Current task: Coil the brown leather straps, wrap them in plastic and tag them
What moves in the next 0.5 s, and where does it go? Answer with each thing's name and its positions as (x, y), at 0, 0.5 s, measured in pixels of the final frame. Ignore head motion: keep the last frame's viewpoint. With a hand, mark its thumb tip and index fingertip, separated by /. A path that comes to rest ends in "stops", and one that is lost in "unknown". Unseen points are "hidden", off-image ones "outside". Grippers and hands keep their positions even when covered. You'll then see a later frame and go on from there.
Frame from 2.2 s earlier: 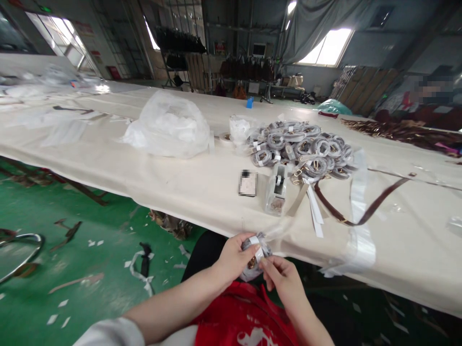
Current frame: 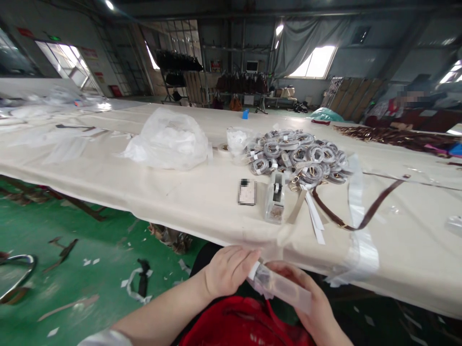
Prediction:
coiled strap wrapped in plastic with white tag: (266, 281) (280, 314)
left hand: (249, 267)/(259, 254) (265, 299)/(272, 292)
right hand: (292, 271)/(270, 271) (270, 271)/(273, 285)

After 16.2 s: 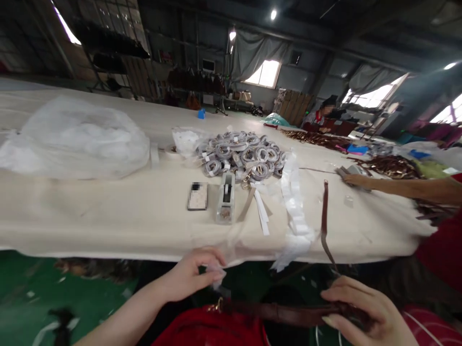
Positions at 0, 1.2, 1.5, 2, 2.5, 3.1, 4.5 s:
brown leather strap with gold buckle: (318, 315) (300, 282) (292, 265) (291, 286) (282, 299) (296, 291) (288, 286)
clear plastic sleeve: (217, 280) (203, 296) (224, 307) (220, 301) (223, 289) (225, 289) (217, 318)
left hand: (224, 280)/(219, 285) outside (234, 311)/(221, 322) (229, 307)/(222, 310) (235, 299)/(234, 290) (226, 301)/(220, 301) (226, 302)/(233, 315)
right hand: (318, 317)/(315, 302) (255, 329)/(254, 334) (268, 303)/(264, 305) (257, 281)/(246, 282) (228, 303)/(226, 310) (305, 278)/(290, 271) (284, 269)/(271, 272)

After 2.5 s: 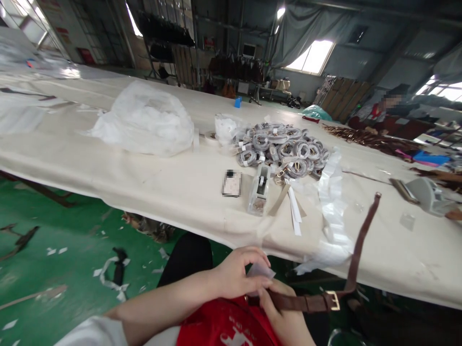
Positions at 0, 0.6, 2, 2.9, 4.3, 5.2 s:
brown leather strap with gold buckle: (318, 303) (342, 302) (331, 294) (338, 303) (310, 284) (344, 304)
clear plastic sleeve: (258, 274) (253, 274) (248, 297) (247, 302) (259, 282) (249, 287)
left hand: (271, 287)/(269, 279) (255, 284)/(248, 283) (259, 286)/(262, 299) (263, 287)/(250, 300) (263, 270)/(255, 284) (256, 289)/(251, 289)
right hand: (260, 288)/(256, 293) (357, 292)/(335, 279) (328, 275)/(310, 273) (337, 281)/(318, 288) (262, 292)/(264, 301) (346, 278)/(339, 289)

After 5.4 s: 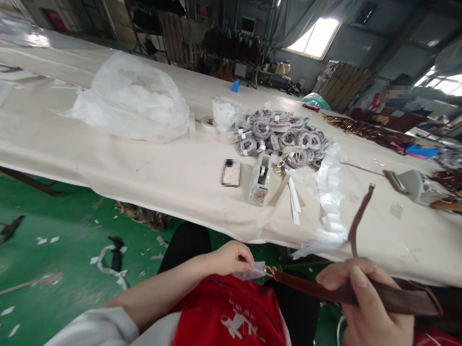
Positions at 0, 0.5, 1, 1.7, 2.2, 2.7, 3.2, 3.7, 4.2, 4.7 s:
brown leather strap with gold buckle: (350, 294) (342, 287) (345, 285) (324, 267) (310, 267) (315, 270) (315, 274) (305, 272) (307, 264) (307, 260)
clear plastic sleeve: (250, 272) (255, 284) (256, 282) (246, 265) (249, 272) (252, 273) (250, 279) (250, 277) (252, 273) (256, 271)
left hand: (258, 273)/(254, 273) (262, 288)/(266, 282) (269, 273)/(268, 283) (263, 253)/(251, 267) (269, 257)/(266, 278) (265, 271)/(260, 273) (260, 291)/(263, 280) (260, 288)/(260, 279) (262, 282)/(263, 276) (267, 284)/(265, 279)
right hand: (351, 268)/(343, 282) (360, 261)/(352, 271) (350, 261)/(345, 270) (346, 259)/(321, 259) (301, 262)/(287, 256) (319, 261)/(309, 261) (321, 266)/(309, 265) (299, 266)/(288, 265) (297, 257)/(286, 257) (295, 253)/(285, 255)

